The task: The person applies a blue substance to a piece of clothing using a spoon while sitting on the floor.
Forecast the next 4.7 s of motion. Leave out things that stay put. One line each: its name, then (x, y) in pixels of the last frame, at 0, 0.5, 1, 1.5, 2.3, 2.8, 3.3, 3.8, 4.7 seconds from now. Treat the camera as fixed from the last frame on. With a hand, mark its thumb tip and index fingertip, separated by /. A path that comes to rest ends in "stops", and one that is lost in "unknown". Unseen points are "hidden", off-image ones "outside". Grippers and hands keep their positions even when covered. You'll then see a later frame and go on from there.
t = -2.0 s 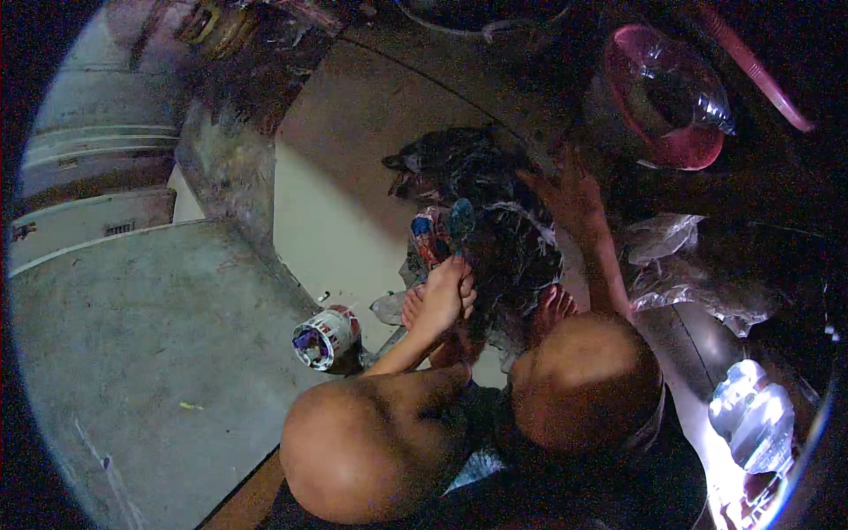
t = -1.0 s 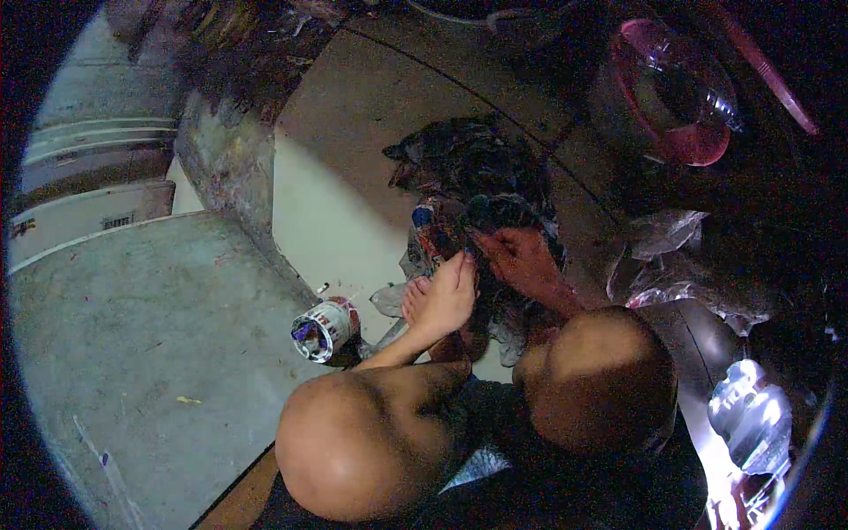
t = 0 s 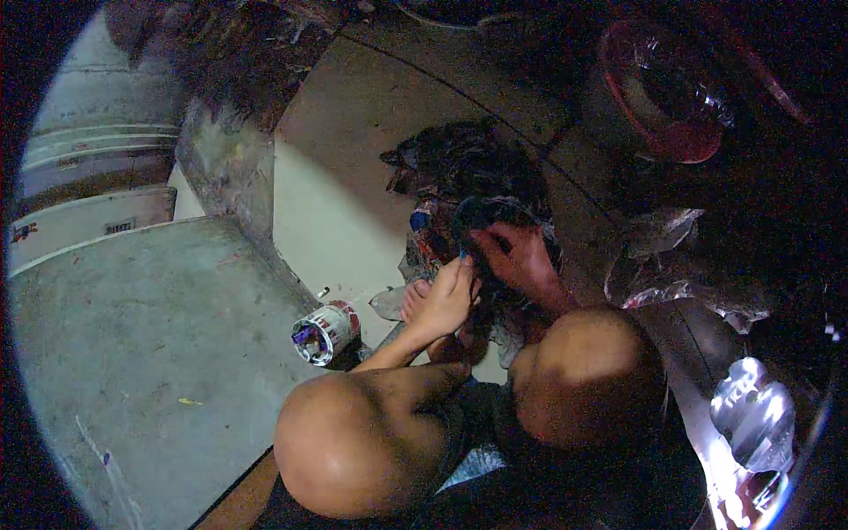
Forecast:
right hand: (486, 240)/(491, 239) (480, 237)/(482, 230) (478, 239)/(480, 236) (479, 238)/(473, 227) (491, 240)/(478, 228) (474, 239)/(473, 234) (466, 232)/(482, 238) (478, 237)/(495, 249) (517, 233)/(520, 212)

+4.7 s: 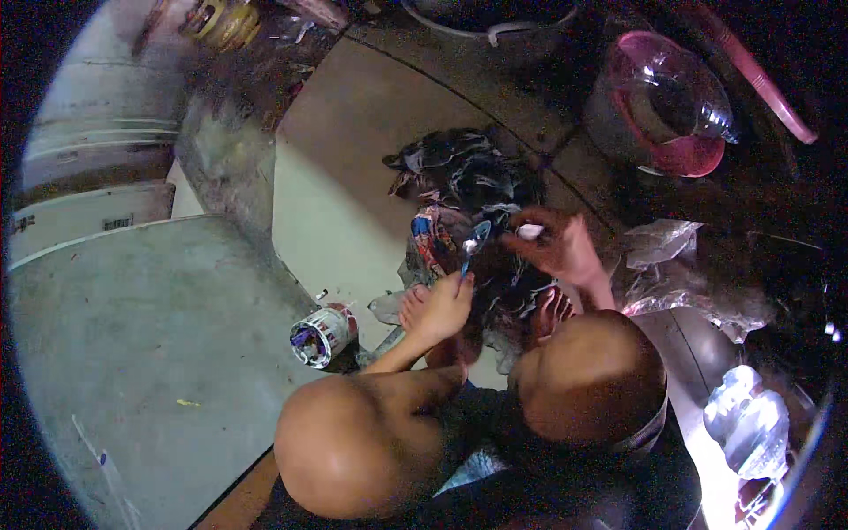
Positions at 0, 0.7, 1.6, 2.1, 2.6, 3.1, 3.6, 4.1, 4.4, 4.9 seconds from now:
blue-stained metal spoon: (469, 254) (485, 251) (486, 258) (483, 239) (479, 236) (469, 246) (469, 242) (471, 241) (470, 245) (463, 251)
small knife: (530, 232) (526, 211) (510, 227) hidden hidden hidden hidden hidden hidden hidden
left hand: (471, 275)/(464, 285) (476, 277)/(466, 284) (485, 271)/(492, 280) (476, 256)/(481, 265) (470, 259)/(471, 271) (464, 263)/(470, 275) (465, 261)/(470, 282) (467, 266)/(470, 280) (465, 268)/(471, 285) (462, 269)/(465, 286)
right hand: (521, 240)/(525, 219) (503, 220)/(513, 210) (492, 236)/(491, 217) (510, 259)/(503, 253) (487, 263)/(490, 262) (493, 245)/(495, 248) (483, 257)/(487, 261) (483, 251)/(487, 251) (483, 258)/(482, 253) (485, 248)/(493, 247)

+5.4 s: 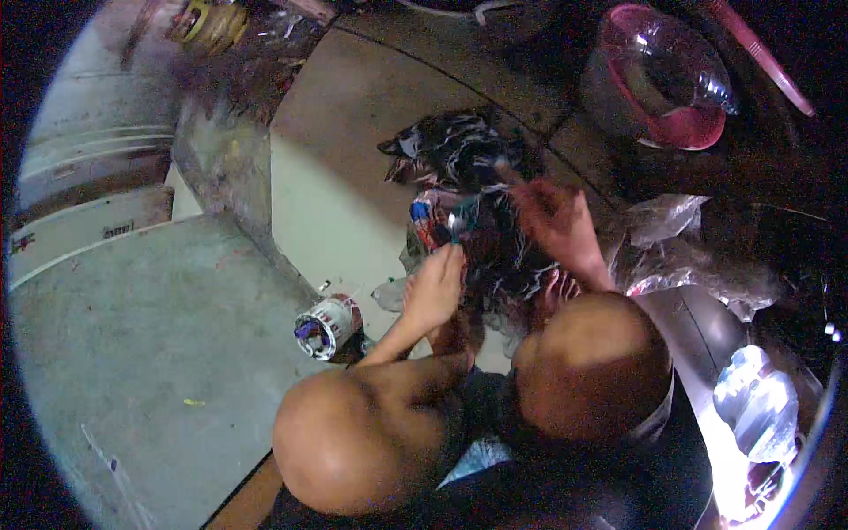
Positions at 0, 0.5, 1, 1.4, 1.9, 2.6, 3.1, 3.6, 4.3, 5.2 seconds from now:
blue-stained metal spoon: (458, 231) (481, 248) (473, 248) (462, 213) (456, 206) (458, 206) (464, 212) (463, 228) stops
small knife: (513, 180) (493, 213) (561, 130) hidden hidden hidden hidden hidden (464, 240) (470, 220)
left hand: (462, 257)/(456, 261) (483, 267)/(479, 278) (471, 264)/(476, 274) (461, 230)/(471, 243) (454, 237)/(449, 228) (459, 232)/(464, 241) (460, 236)/(470, 258) (458, 251)/(462, 268) stops
right hand: (514, 213)/(515, 207) (490, 242)/(489, 218) (575, 141)/(554, 128) (550, 182)/(536, 188) (494, 252)/(487, 246) (476, 273)/(467, 251) (485, 247)/(479, 246) (513, 232)/(525, 225) (470, 241)/(482, 270) (480, 233)/(481, 225)

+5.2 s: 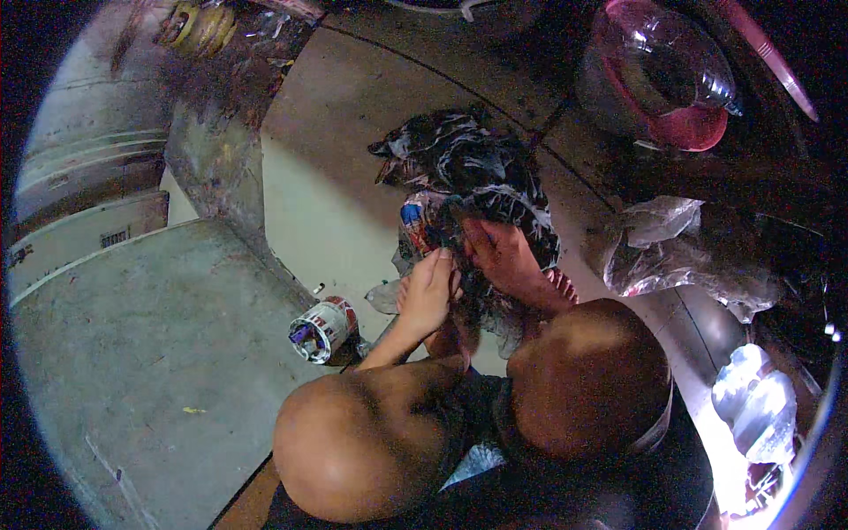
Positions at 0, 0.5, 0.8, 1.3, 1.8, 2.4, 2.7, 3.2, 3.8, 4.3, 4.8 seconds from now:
blue-stained metal spoon: (448, 232) (448, 231) (447, 235) (437, 231) (441, 229) (451, 225) (448, 224) (448, 233) (460, 244) (441, 233) (439, 235)
small knife: (460, 224) (455, 232) (455, 232) (451, 240) (456, 230) hidden hidden hidden hidden hidden hidden
left hand: (446, 252)/(453, 272) (447, 254)/(452, 279) (446, 257)/(454, 278) (437, 252)/(449, 270) (442, 255)/(450, 271) (455, 256)/(458, 259) (450, 259)/(447, 254) (449, 258)/(459, 274) (456, 265)/(455, 278) (440, 255)/(448, 276) (442, 256)/(444, 271)
right hand: (470, 237)/(471, 228) (461, 246)/(457, 245) (462, 242)/(458, 243) (461, 262)/(451, 250) (457, 239)/(458, 260) (467, 227)/(471, 236) (464, 227)/(470, 230) (489, 232)/(471, 211) (502, 222)/(484, 211) (490, 220)/(491, 210) (456, 246)/(444, 229)

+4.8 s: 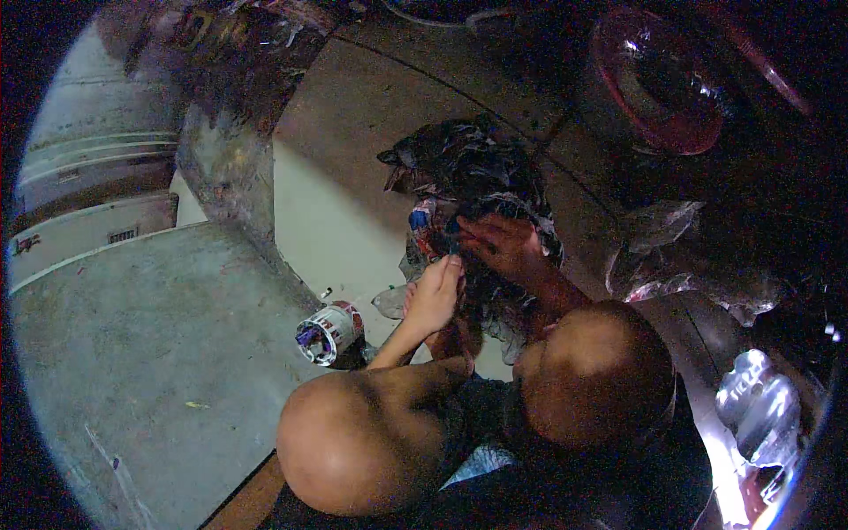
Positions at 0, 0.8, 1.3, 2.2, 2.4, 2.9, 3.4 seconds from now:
blue-stained metal spoon: (453, 238) (443, 222) (453, 218) (460, 228) (445, 235) (455, 234) (464, 239)
left hand: (456, 259)/(457, 274) (447, 241)/(457, 263) (452, 246)/(459, 265) (453, 249)/(461, 268) (448, 257)/(456, 278) (453, 251)/(461, 273) (461, 259)/(468, 278)
right hand: (470, 250)/(459, 233) (499, 227)/(497, 226) (474, 244)/(477, 252) (478, 239)/(486, 257) (461, 233)/(469, 244) (471, 223)/(463, 201) (526, 157)/(526, 132)

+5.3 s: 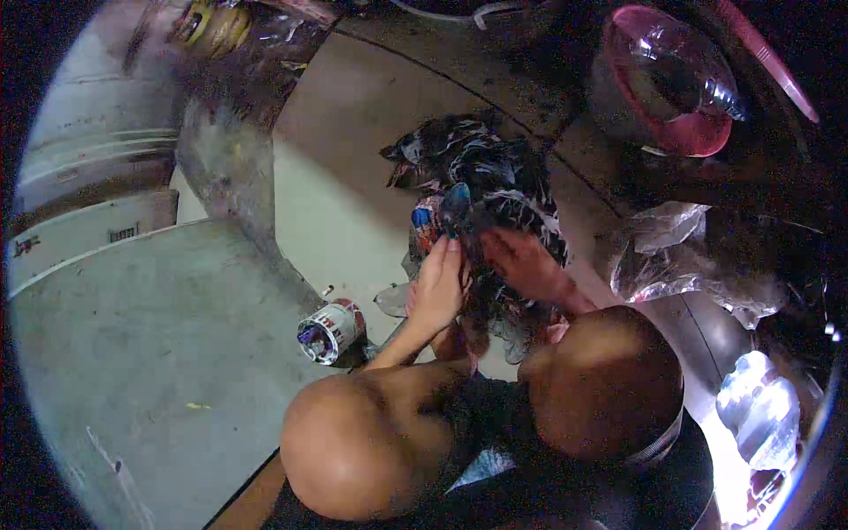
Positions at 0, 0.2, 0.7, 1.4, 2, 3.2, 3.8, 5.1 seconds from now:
blue-stained metal spoon: (454, 216) (464, 218) (466, 220) (457, 221) (453, 218) (459, 230) (464, 231) (469, 226)
small knife: (474, 231) (479, 230) hidden hidden (468, 228) (495, 195) (500, 180) (474, 228)
right hand: (490, 247)/(484, 232) (487, 241)/(487, 240) (492, 233)/(490, 241) (491, 233)/(508, 254) (484, 238)/(479, 229) (505, 203)/(503, 223) (477, 197)/(482, 189) (478, 236)/(481, 245)

